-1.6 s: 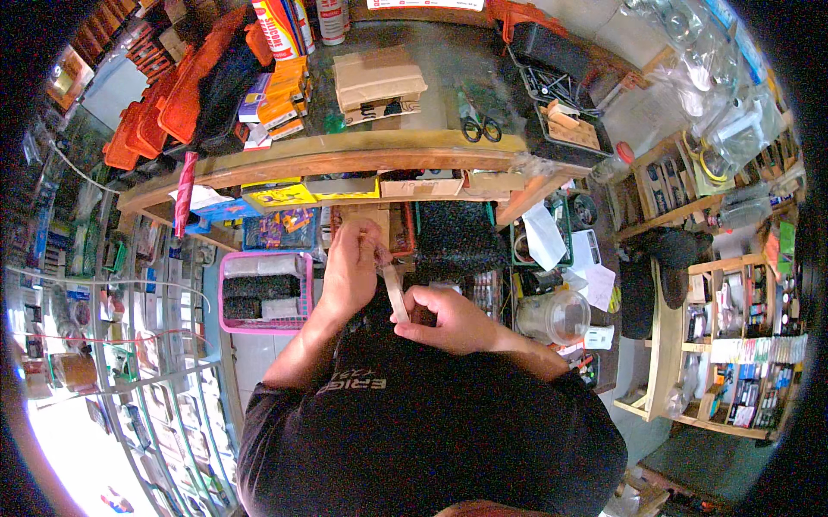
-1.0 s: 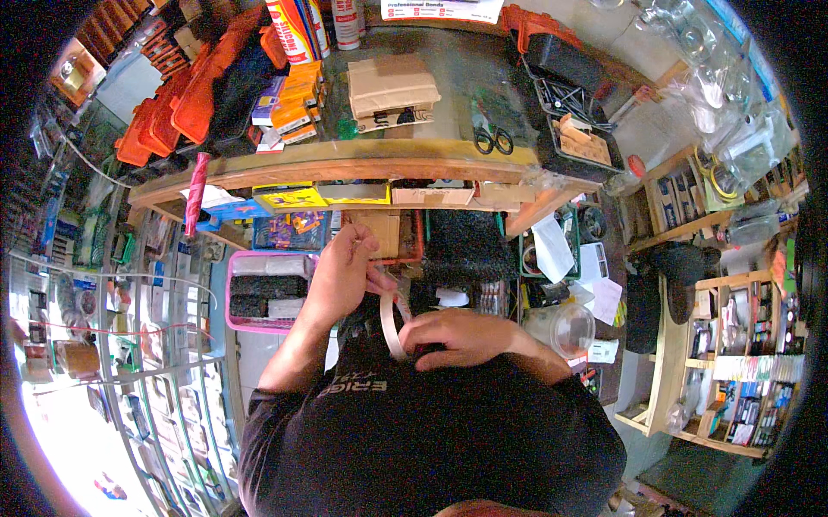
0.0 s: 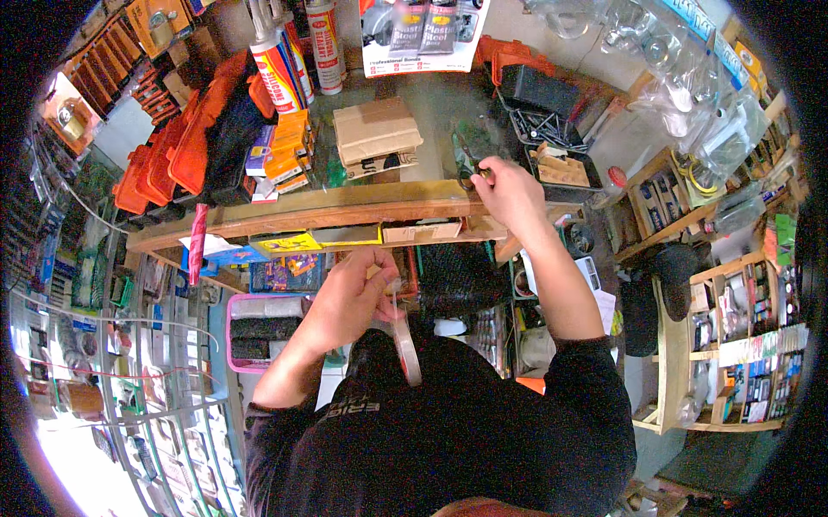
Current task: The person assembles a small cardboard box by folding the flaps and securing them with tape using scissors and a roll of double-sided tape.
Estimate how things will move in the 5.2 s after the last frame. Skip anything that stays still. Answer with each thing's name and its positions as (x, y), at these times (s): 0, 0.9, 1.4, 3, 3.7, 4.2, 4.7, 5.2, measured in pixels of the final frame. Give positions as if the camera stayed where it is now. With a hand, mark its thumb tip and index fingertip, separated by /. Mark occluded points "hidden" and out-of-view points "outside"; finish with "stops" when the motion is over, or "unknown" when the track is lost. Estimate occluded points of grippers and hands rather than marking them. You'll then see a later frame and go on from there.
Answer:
roll of tape: (406, 349) (410, 362) (414, 358) (417, 370) (416, 369) (422, 370) stops
black-handled scissors: (471, 163) (483, 249) (458, 314) (470, 335) (460, 330) stops
left hand: (389, 269)/(390, 269) (401, 284)/(400, 284) (405, 280)/(403, 278) (411, 291)/(410, 290) (416, 299)/(411, 295) (422, 296)/(417, 295) (426, 295)/(420, 295) (432, 293)/(427, 295)
right hand: (475, 178)/(486, 171) (483, 298)/(476, 255) (427, 374)/(440, 327) (508, 370)/(476, 333) (502, 363)/(462, 328) (503, 360)/(465, 325) (502, 364)/(462, 329) (507, 366)/(470, 332)

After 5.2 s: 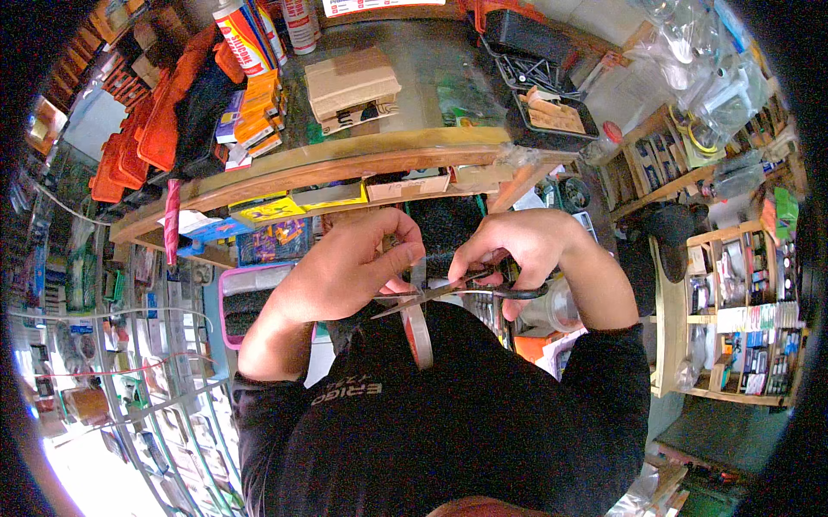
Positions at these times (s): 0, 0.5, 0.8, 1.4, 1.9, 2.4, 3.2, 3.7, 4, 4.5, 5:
roll of tape: (417, 333) (422, 330) (420, 327) (413, 321) (411, 318) (408, 310) (417, 313) (425, 309) (425, 310) (409, 308) (370, 319)
black-handled scissors: (457, 287) (462, 284) (458, 282) (457, 293) (457, 317) (485, 317) (493, 299) (500, 306) (507, 305) (483, 163) (454, 118)
left hand: (416, 248)/(412, 250) (422, 244)/(421, 248) (421, 241)/(418, 246) (413, 238)/(412, 242) (410, 243)/(409, 246) (405, 239)/(403, 243) (410, 240)/(407, 241) (416, 233)/(415, 236) (414, 233)/(413, 236) (382, 227)/(384, 229) (331, 240)/(335, 241)
right hand: (504, 326)/(461, 290) (515, 328)/(466, 288) (504, 319)/(465, 283) (507, 331)/(467, 292) (514, 343)/(472, 304) (540, 340)/(499, 299) (543, 322)/(500, 291) (546, 333)/(510, 295) (557, 327)/(516, 292) (476, 200)/(492, 175) (444, 136)/(467, 125)

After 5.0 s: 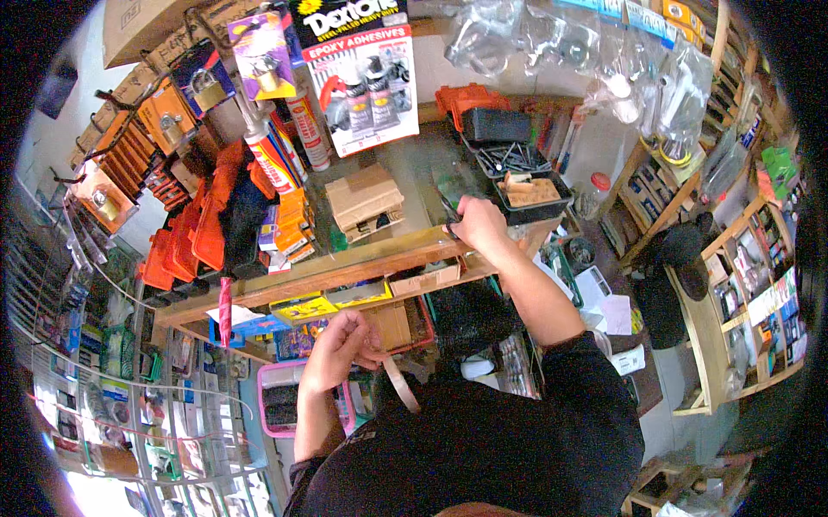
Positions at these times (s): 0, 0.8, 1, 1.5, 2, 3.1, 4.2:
roll of tape: (401, 385) (376, 369) (387, 371) (460, 220) (455, 214) stops
small piece of clear tape: hidden hidden hidden hidden hidden (386, 311) (470, 310)
left hand: (364, 324)/(367, 325) (349, 312)/(354, 313) (359, 316)/(364, 317) (339, 323)/(344, 322) (317, 340)/(320, 338) (378, 325)/(364, 315) (346, 219)/(349, 191)
right hand: (447, 230)/(464, 216) (387, 400)/(385, 386) (395, 398)/(401, 390) (463, 248)/(466, 241) (431, 272)/(437, 264) (389, 304)/(387, 310) (470, 306)/(469, 309)

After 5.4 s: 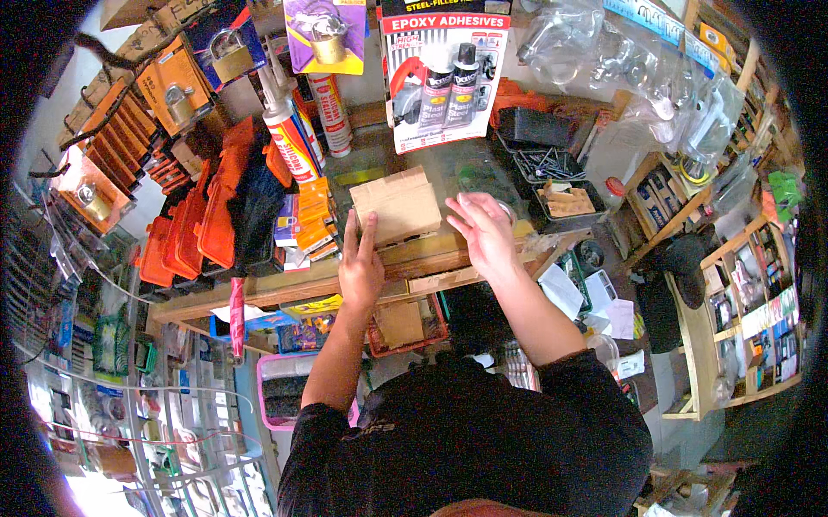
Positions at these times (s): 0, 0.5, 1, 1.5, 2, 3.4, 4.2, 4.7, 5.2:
small cardboard box: (396, 207) (403, 221) (413, 248) (416, 261) (422, 267) stops
small piece of clear tape: hidden hidden (473, 252) (475, 258) (469, 251) (462, 265) (455, 267) stops
left hand: (367, 250)/(372, 213) (382, 238)/(356, 215) (397, 277)/(378, 264) (395, 281)/(384, 262) (407, 283)/(400, 259) (423, 280)/(423, 260) stops
right hand: (466, 201)/(465, 197) (465, 212)/(467, 212) (481, 253)/(481, 252) (480, 262)/(481, 259) (474, 255)/(474, 254) (460, 271)/(469, 266) (454, 273)/(462, 270) stops

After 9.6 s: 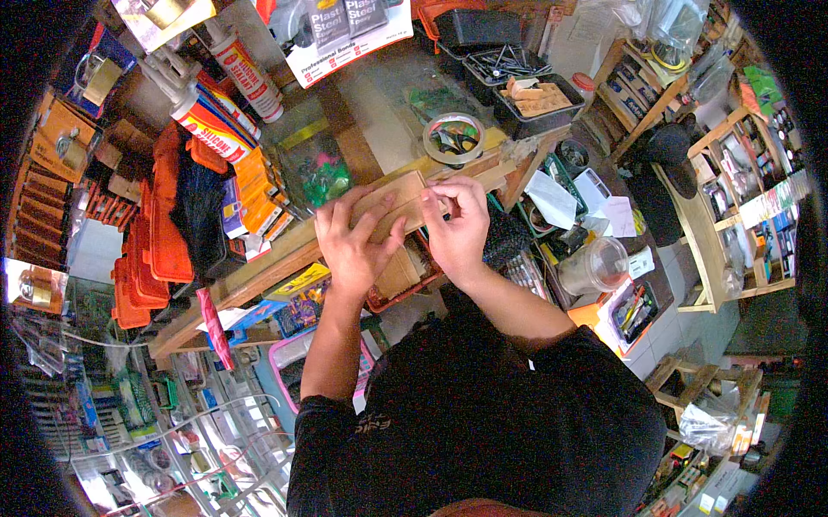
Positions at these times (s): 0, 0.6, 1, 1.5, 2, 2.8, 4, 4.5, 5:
small cardboard box: (392, 207) (392, 208) (390, 209) (385, 215) (379, 218) (390, 207) (380, 194) (385, 192) (371, 199)
small piece of clear tape: (427, 189) (427, 193) (424, 188) (415, 196) (409, 191) hidden hidden hidden hidden
left hand: (396, 219)/(389, 196) (396, 220)/(389, 196) (395, 222)/(388, 199) (389, 228)/(377, 208) (385, 230)/(367, 209) (387, 222)/(378, 199) (379, 219)/(372, 172) (376, 223)/(343, 152) (359, 240)/(297, 208)
right hand: (425, 196)/(434, 191) (412, 201)/(434, 187) (425, 194)/(431, 191) (416, 199)/(426, 183) (406, 199)/(420, 184) (399, 203)/(425, 173) (459, 223)/(463, 214) (430, 218)/(412, 162) (425, 215)/(410, 170)

